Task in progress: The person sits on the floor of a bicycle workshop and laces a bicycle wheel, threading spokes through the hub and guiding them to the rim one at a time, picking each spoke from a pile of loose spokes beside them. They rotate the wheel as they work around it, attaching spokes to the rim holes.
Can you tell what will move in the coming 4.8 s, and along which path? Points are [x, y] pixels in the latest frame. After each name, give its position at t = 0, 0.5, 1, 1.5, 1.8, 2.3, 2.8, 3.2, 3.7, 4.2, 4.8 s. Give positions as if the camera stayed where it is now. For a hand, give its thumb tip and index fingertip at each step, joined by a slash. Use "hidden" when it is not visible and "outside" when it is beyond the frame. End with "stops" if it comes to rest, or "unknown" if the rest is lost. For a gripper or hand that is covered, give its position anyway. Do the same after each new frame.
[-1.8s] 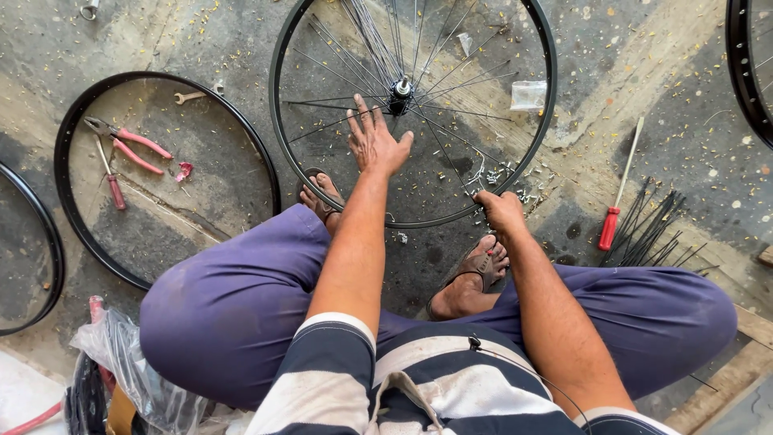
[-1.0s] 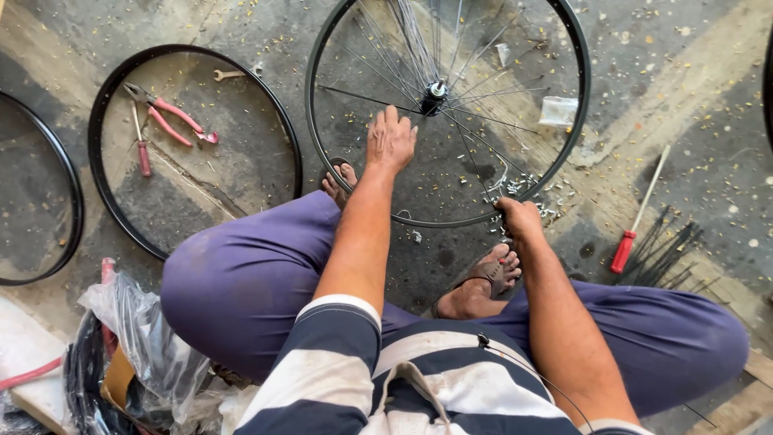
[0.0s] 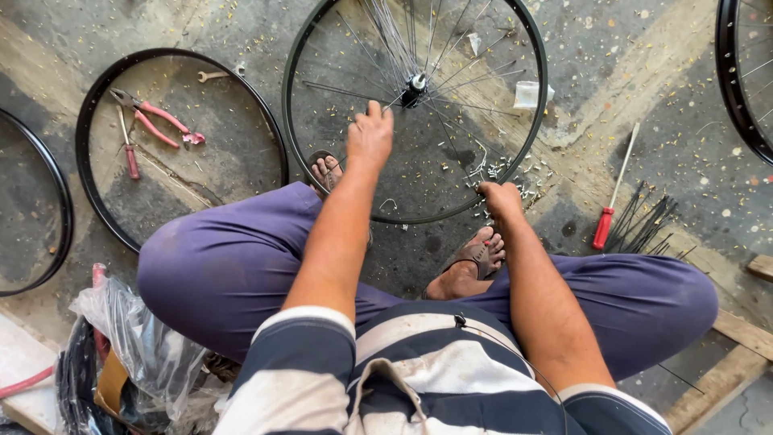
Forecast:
partly laced black bicycle wheel: [413, 91] [418, 92] [433, 84] [437, 78] [437, 78] [434, 75] [431, 72] [432, 72] [430, 73] [432, 69] [434, 62]
left hand: [384, 127]/[388, 110] [459, 192]/[450, 194] [498, 177]/[490, 186] [508, 168]/[496, 178] [508, 157]/[502, 169] [513, 154]/[506, 165] [511, 154]/[506, 165] [511, 153]/[506, 163] [508, 152]/[504, 165] [503, 150]/[498, 165] [478, 144]/[460, 132]
right hand: [478, 184]/[485, 197] [501, 168]/[505, 177] [542, 180]/[542, 171] [531, 171]/[539, 170] [514, 172]/[518, 170] [508, 161]/[512, 154] [511, 158]/[513, 158] [525, 151]/[512, 167] [526, 152]/[513, 163] [519, 154]/[505, 160] [520, 149]/[518, 154]

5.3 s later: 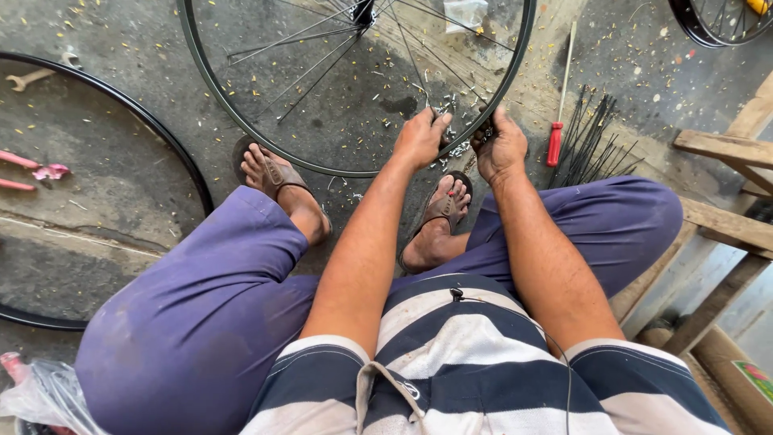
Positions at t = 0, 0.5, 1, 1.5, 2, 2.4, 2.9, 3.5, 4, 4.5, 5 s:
partly laced black bicycle wheel: [362, 12] [363, 5] [365, 7] outside outside outside outside outside outside outside outside
left hand: [453, 115]/[438, 125] [466, 104]/[451, 117] [468, 101]/[454, 111] [471, 93]/[462, 105] [470, 87]/[463, 100] [469, 86]/[463, 99] [469, 85]/[464, 98] [467, 89]/[462, 101] [467, 88]/[462, 101] [469, 87]/[463, 98] [433, 37]/[426, 45]
right hand: [498, 93]/[482, 97] [498, 72]/[488, 77] [506, 68]/[496, 70] [485, 106]/[485, 108] [478, 110]/[484, 104] [480, 105]/[485, 98] [483, 98]/[480, 104] [492, 89]/[477, 110] [490, 86]/[476, 99] [490, 91]/[474, 106] [479, 77]/[479, 86]

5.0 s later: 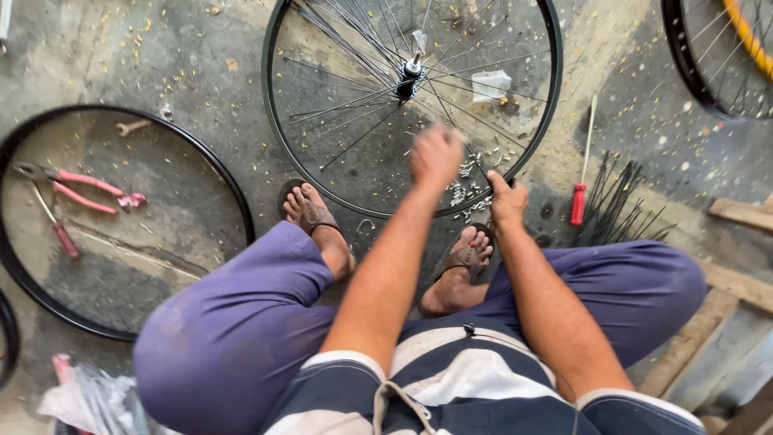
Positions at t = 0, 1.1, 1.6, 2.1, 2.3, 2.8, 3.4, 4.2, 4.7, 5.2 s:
partly laced black bicycle wheel: [409, 81] [415, 65] [361, 91] [361, 97] [364, 99] [376, 83] [383, 80] stops
left hand: [453, 129]/[447, 134] [396, 47]/[390, 45] [333, 78]/[324, 79] [417, 148]/[410, 154] [439, 147]/[431, 144] [467, 150]/[469, 160] [487, 144]/[482, 159] [485, 141]/[485, 148] stops
right hand: [493, 164]/[493, 170] [493, 155]/[498, 161] [464, 158]/[472, 160] [452, 171]/[475, 161] [457, 170]/[482, 162] [520, 132]/[516, 127] [534, 161]/[533, 161] [493, 150]/[494, 146] [495, 144]/[493, 147] [502, 133]/[490, 157]

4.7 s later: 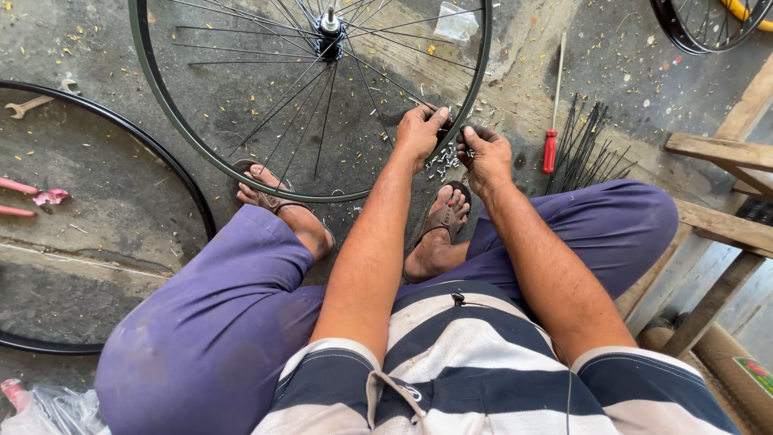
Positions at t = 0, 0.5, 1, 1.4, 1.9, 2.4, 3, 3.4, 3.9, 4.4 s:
partly laced black bicycle wheel: [329, 40] [328, 42] [324, 43] [319, 41] [327, 35] [341, 40] [343, 29] stops
left hand: [447, 108]/[448, 115] [447, 108]/[449, 116] [443, 109]/[445, 119] [431, 101]/[437, 117] [410, 119]/[400, 120] [445, 127]/[439, 129] [457, 108]/[453, 115] stops
right hand: [463, 113]/[462, 116] [470, 101]/[459, 128] [466, 106]/[455, 122] [464, 112]/[453, 114] [478, 94]/[465, 105] [479, 77]/[471, 84] [474, 121]/[477, 127] [464, 121]/[467, 116] [462, 114]/[460, 119] [472, 103]/[457, 126]

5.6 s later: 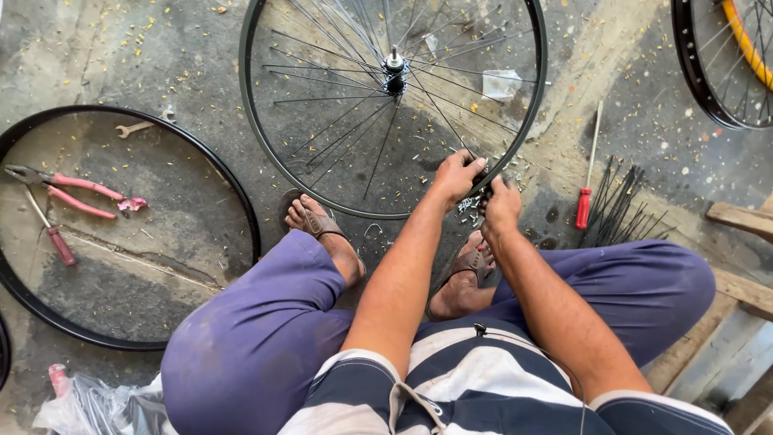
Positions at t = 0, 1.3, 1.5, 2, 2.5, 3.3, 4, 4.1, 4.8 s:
partly laced black bicycle wheel: [394, 76] [409, 72] [409, 68] [413, 66] [413, 66] [406, 58] [357, 80] stops
left hand: [486, 159]/[482, 165] [442, 127]/[440, 127] [430, 118]/[428, 118] [429, 114]/[423, 120] [460, 93]/[451, 94] [470, 72]/[436, 14] [406, 144]/[410, 129] [407, 134]/[404, 128] [336, 78]/[353, 87]
right hand: [501, 164]/[492, 176] [475, 174]/[487, 170] [476, 173]/[488, 169] [476, 172]/[487, 167] [473, 175]/[484, 171] [474, 176]/[484, 174] [479, 143]/[482, 144] [479, 141]/[483, 142] [480, 146]/[486, 152]

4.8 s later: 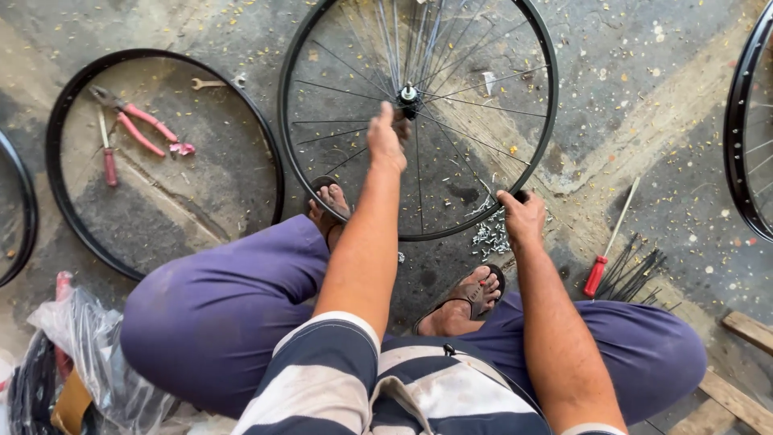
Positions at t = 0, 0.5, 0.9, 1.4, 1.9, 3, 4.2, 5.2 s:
partly laced black bicycle wheel: [408, 101] [406, 105] [401, 111] [405, 110] [425, 108] [428, 106] [425, 105] [420, 105]
left hand: [385, 95]/[397, 107] [374, 89]/[377, 86] [344, 159]/[333, 158] [472, 205]/[469, 209] [500, 204]/[496, 207] [497, 198]/[493, 204] [494, 196]/[492, 203] [491, 192]/[490, 201]
right hand: [501, 193]/[505, 200] [500, 196]/[503, 198] [502, 192]/[505, 194] [522, 174]/[525, 180] [562, 221]/[564, 219] [499, 212]/[502, 206] [511, 196]/[497, 214] [509, 196]/[496, 208]

